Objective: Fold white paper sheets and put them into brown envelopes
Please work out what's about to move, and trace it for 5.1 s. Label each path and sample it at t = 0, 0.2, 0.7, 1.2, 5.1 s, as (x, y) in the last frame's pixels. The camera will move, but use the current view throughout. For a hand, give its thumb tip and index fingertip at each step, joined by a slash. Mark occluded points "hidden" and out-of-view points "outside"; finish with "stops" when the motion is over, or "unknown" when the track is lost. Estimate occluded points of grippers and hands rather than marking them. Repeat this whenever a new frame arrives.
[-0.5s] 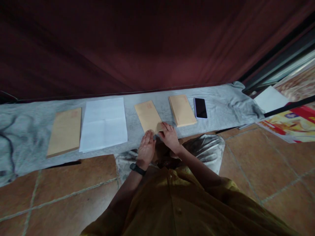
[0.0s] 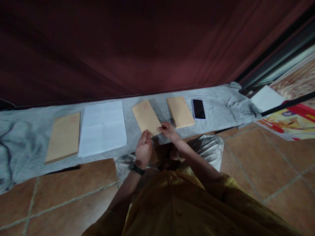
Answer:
brown envelope: (147, 119) (147, 114) (149, 109) stops
left hand: (151, 141)/(151, 132) (150, 135)/(150, 125) (157, 133)/(154, 124) (155, 134)/(153, 125) (159, 134)/(155, 124)
right hand: (158, 128)/(161, 129) (156, 121)/(160, 123) (159, 119)/(160, 118) (152, 130)/(149, 124) unknown

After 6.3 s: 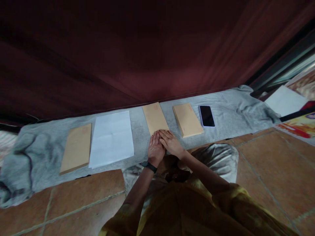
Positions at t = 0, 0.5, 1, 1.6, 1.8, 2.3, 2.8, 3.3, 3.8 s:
left hand: (163, 144)/(161, 133) (162, 144)/(157, 134) (162, 144)/(155, 134) (166, 144)/(162, 134) (166, 144)/(162, 134) (162, 144)/(155, 135) (153, 134)/(148, 127) (155, 132)/(153, 134) (160, 132)/(158, 135)
right hand: (160, 140)/(157, 132) (164, 140)/(163, 131) (166, 139)/(166, 130) (168, 140)/(162, 132) (168, 140)/(161, 133) (167, 139)/(164, 131) (167, 139)/(164, 131) (167, 138)/(164, 131) (165, 137)/(160, 130)

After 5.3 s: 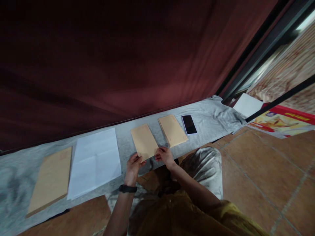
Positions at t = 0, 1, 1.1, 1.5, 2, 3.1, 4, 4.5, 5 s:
left hand: (143, 156)/(142, 154) (141, 155)/(139, 152) (141, 155)/(138, 152) (154, 160)/(150, 150) (155, 164)/(148, 153) (157, 166)/(152, 154) (154, 164)/(157, 152) (154, 162)/(157, 151) (154, 161)/(157, 151)

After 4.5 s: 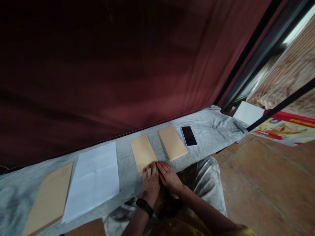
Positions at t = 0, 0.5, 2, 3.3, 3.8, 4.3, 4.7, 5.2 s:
brown envelope: (144, 153) (144, 154) (143, 154) (145, 149) (167, 139) (172, 142) stops
left hand: (154, 177)/(157, 165) (153, 177)/(157, 165) (153, 184)/(144, 173) (147, 174)/(142, 167) (168, 156)/(166, 153) (172, 156)/(168, 152) (171, 157)/(166, 150) (172, 160)/(171, 153)
right hand: (160, 175)/(156, 164) (159, 176)/(156, 164) (157, 176)/(154, 166) (159, 159)/(162, 158) (180, 149)/(180, 148) (185, 150)/(185, 148) stops

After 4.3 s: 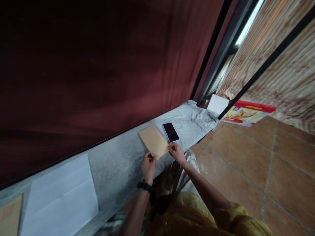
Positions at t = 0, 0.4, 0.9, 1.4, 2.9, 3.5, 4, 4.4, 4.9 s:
white paper sheet: (61, 196) (61, 196) (61, 196) (61, 196) (61, 196) (61, 196) (61, 196) (58, 206) (62, 204)
left hand: (156, 157)/(152, 152) (155, 157)/(149, 152) (156, 160)/(155, 154) (156, 159)/(155, 154) outside outside outside outside outside
right hand: (169, 147)/(168, 146) (170, 147)/(168, 146) (169, 148)/(167, 146) (169, 148)/(166, 146) (102, 200)/(103, 197) (88, 215)/(93, 214) (85, 213)/(92, 211) (81, 213)/(87, 213) (97, 200)/(96, 201)

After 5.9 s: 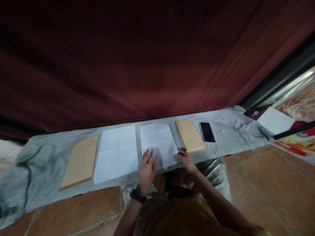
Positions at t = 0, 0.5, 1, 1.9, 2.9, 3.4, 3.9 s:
white paper sheet: (158, 145) (157, 144) (157, 144) (157, 144) (158, 144) (158, 146) (160, 155)
left hand: (155, 161)/(154, 151) (164, 153)/(163, 144) (161, 153)/(158, 144) (150, 164)/(146, 157) (147, 163)/(144, 160) (147, 166)/(144, 167) unknown
right hand: (176, 154)/(175, 154) (170, 152)/(167, 145) (163, 149)/(161, 142) (174, 163)/(172, 153) (178, 166)/(172, 158) (182, 163)/(174, 154) (176, 160)/(172, 151)

